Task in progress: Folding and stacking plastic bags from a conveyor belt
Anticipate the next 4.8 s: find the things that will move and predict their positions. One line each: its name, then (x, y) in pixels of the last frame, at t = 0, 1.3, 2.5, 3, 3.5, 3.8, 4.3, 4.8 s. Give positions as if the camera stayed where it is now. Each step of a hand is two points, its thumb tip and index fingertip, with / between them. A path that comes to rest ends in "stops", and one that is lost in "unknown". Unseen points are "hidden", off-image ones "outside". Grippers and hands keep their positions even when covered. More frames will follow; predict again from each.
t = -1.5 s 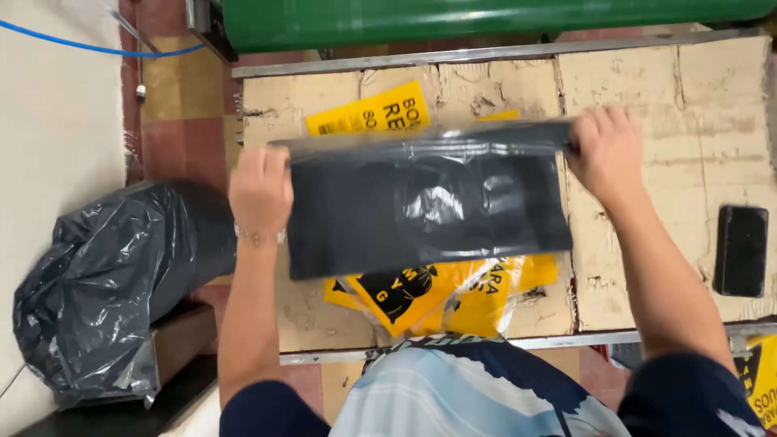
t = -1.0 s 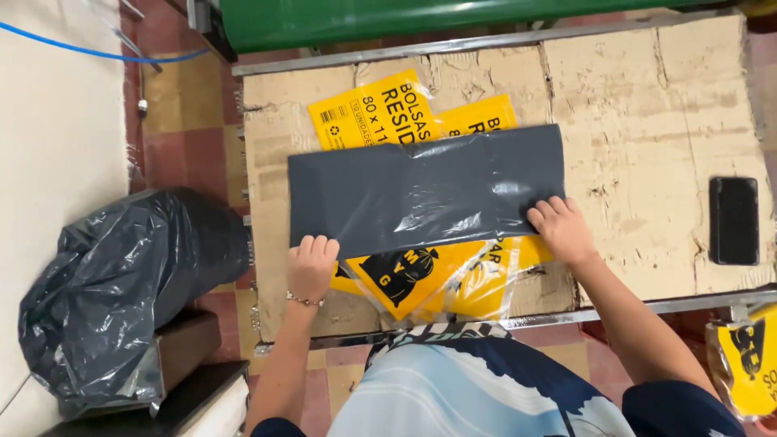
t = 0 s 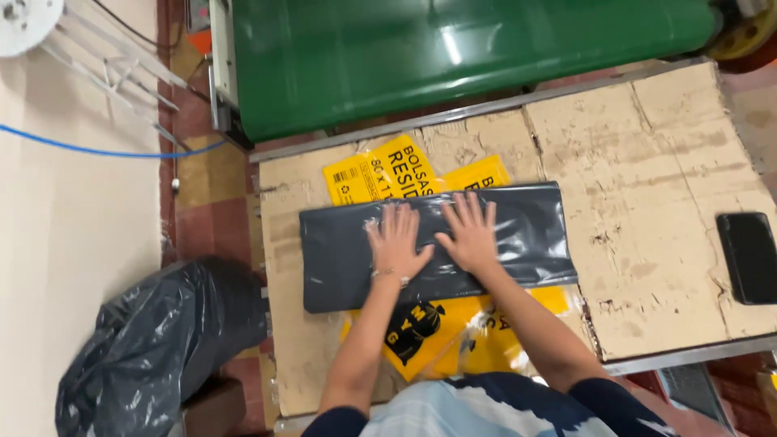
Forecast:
black plastic garbage bag bundle: (435, 246) (509, 260) (596, 275) (522, 326) (485, 331) (484, 315) (498, 332) (496, 323)
yellow printed packaging sleeve: (386, 180) (386, 180) (378, 209) (373, 198) (370, 197) (371, 207) (371, 196) (365, 200)
stack of yellow packaging sleeves: (474, 328) (474, 328) (452, 271) (438, 300) stops
left hand: (429, 247)/(415, 210) (449, 249)/(433, 251) (424, 249)/(397, 213) (415, 266)/(412, 262) (400, 255)/(399, 257) (394, 262)/(394, 270) (405, 265)/(397, 268) (412, 253)/(402, 262)
right hand: (434, 235)/(442, 202) (516, 300)/(504, 295) (650, 295)/(647, 299) (572, 339)/(570, 333) (531, 333)/(530, 327) (530, 319)/(531, 321) (545, 337)/(546, 332) (541, 323)/(542, 319)

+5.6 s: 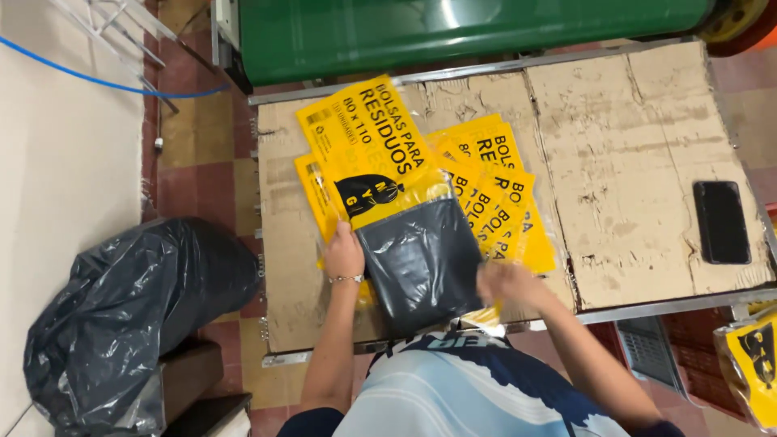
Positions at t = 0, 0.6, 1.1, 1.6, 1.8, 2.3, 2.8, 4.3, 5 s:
black plastic garbage bag bundle: (421, 261) (433, 298) hidden hidden hidden hidden hidden hidden hidden
yellow printed packaging sleeve: (368, 152) (414, 202) (491, 206) (511, 216) (583, 255) outside outside outside outside
yellow printed packaging sleeve: hidden (377, 217) (377, 217) (377, 217) (377, 217) (377, 217) (377, 217) (444, 219) (447, 208)
left hand: (351, 232)/(347, 231) (369, 289)/(376, 270) (428, 275)/(437, 267) (427, 272)/(412, 252) (423, 269)/(399, 235) (474, 273)/(465, 236) (478, 271)/(470, 235) (382, 219)/(356, 199) (415, 166)/(405, 148)
right hand: (487, 286)/(479, 282) (475, 251)/(481, 253) (533, 271)/(506, 268) (512, 260)/(499, 273) (579, 281)/(580, 256) outside outside (485, 219)/(474, 221) (457, 222)/(459, 193)

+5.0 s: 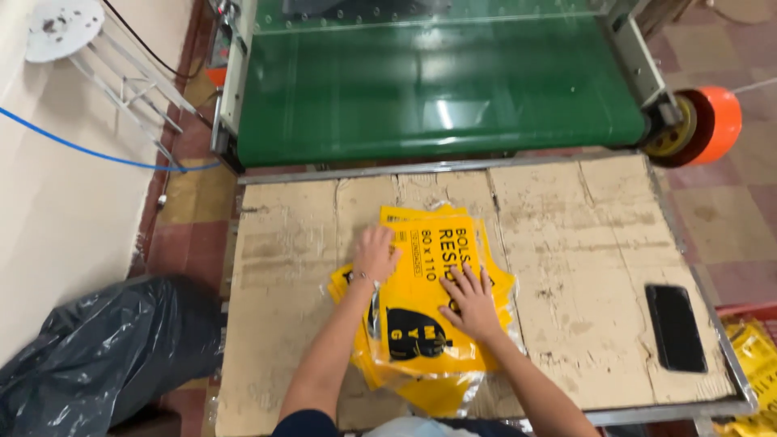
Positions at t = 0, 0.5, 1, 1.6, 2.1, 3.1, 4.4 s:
stack of yellow packaging sleeves: (427, 297) (425, 299) (418, 296) (561, 263) (607, 261) (617, 255) (617, 255)
black plastic garbage bag bundle: hidden hidden hidden hidden hidden (377, 155) (399, 240)
yellow printed packaging sleeve: (427, 291) (429, 293) (423, 293) (568, 256) (612, 252) (621, 251) (621, 251)
left hand: (401, 248)/(394, 230) (396, 284)/(372, 258) (391, 320)/(365, 293) (392, 280)/(377, 261) (373, 181)/(376, 185) (356, 213)/(360, 220) (277, 342)/(273, 350)
right hand: (435, 307)/(439, 278) (462, 283)/(481, 253) (457, 280)/(487, 267) (626, 251)/(637, 242) (652, 233)/(715, 212) (506, 261)/(525, 234) (520, 331)/(523, 338)

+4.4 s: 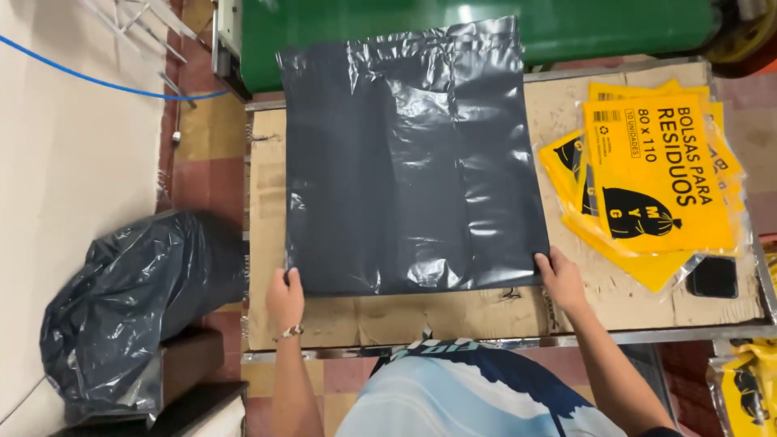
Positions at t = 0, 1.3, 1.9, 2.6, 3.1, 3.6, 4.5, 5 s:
black plastic garbage bag bundle: (410, 164) (405, 196) (413, 187) (410, 215) (415, 222) (413, 232) (417, 251) (433, 279)
left hand: (294, 269)/(290, 277) (398, 160)/(388, 129) (319, 101)/(341, 106) (310, 145)/(289, 130) (324, 149)/(323, 121) (302, 250)/(303, 245) (362, 318)/(346, 271) (411, 289)/(407, 284)
right hand: (536, 253)/(539, 260) (425, 131)/(437, 102) (507, 77)/(517, 63) (529, 149)/(512, 149) (496, 134)/(499, 118) (538, 238)/(539, 231) (460, 246)/(475, 220) (392, 344)/(387, 329)

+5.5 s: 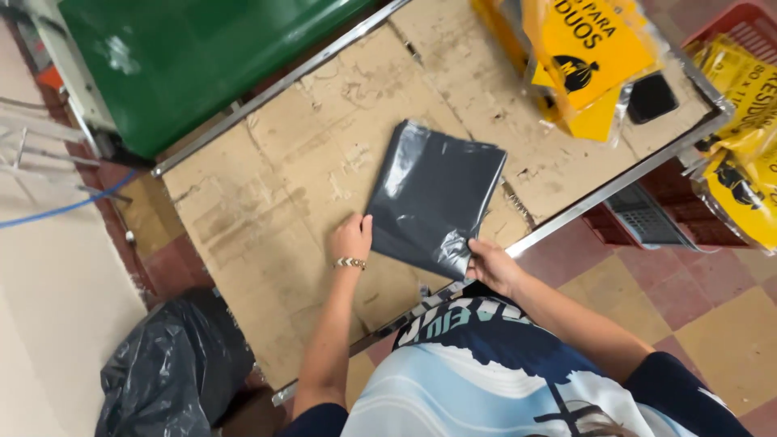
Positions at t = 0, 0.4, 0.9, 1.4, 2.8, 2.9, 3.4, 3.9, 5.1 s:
black plastic garbage bag bundle: (435, 200) (444, 204) (491, 222) (553, 187) (616, 167) (612, 164) (559, 136) (560, 91) (519, 268)
yellow printed packaging sleeve: (589, 46) (589, 46) (589, 46) (547, 13) (514, 26) (512, 26) (518, 10) (438, 72) (395, 151)
left hand: (370, 216)/(361, 229) (422, 170)/(414, 161) (569, 124)/(566, 108) (567, 52)/(568, 53) (544, 70)/(528, 81) (543, 80)/(528, 83) (585, 25)/(555, 30) (432, 133)/(408, 124) (427, 217)/(417, 217)
right hand: (468, 241)/(463, 244) (495, 174)/(509, 127) (529, 225)/(528, 228) (590, 198)/(586, 199) (659, 187)/(660, 181) (654, 183)/(655, 178) (595, 150)/(594, 147) (571, 120)/(581, 122) (560, 280)/(559, 270)

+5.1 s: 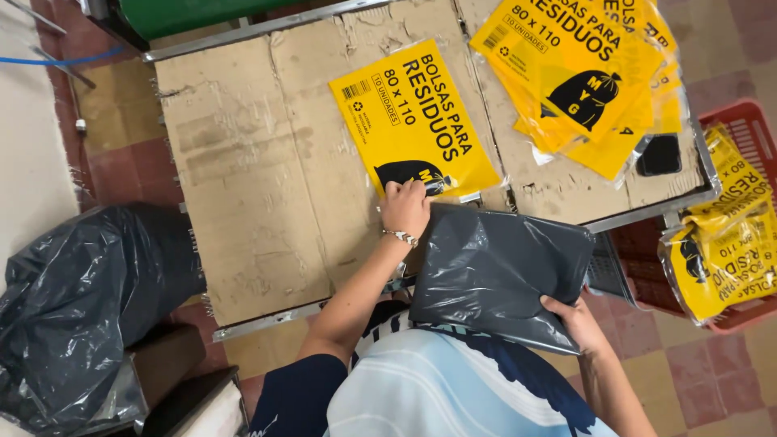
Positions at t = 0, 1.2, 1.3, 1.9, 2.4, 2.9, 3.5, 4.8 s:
black plastic garbage bag bundle: (500, 277) (418, 227) (419, 230) hidden hidden hidden hidden hidden
yellow printed packaging sleeve: (415, 127) (386, 109) (386, 112) (419, 196) (570, 253) outside outside hidden
left hand: (427, 202)/(419, 199) (353, 201)/(350, 202) (353, 204)/(351, 203) (379, 289)/(389, 267) (572, 347)/(585, 358) (602, 272)/(600, 275) (503, 218)/(504, 218) (357, 194)/(354, 189)
right hand: (536, 298)/(537, 289) (476, 238)/(468, 245) (476, 177)/(481, 175) (493, 254)/(499, 264) (564, 292)/(541, 250) outside (602, 271)/(603, 280) (468, 180)/(476, 171)

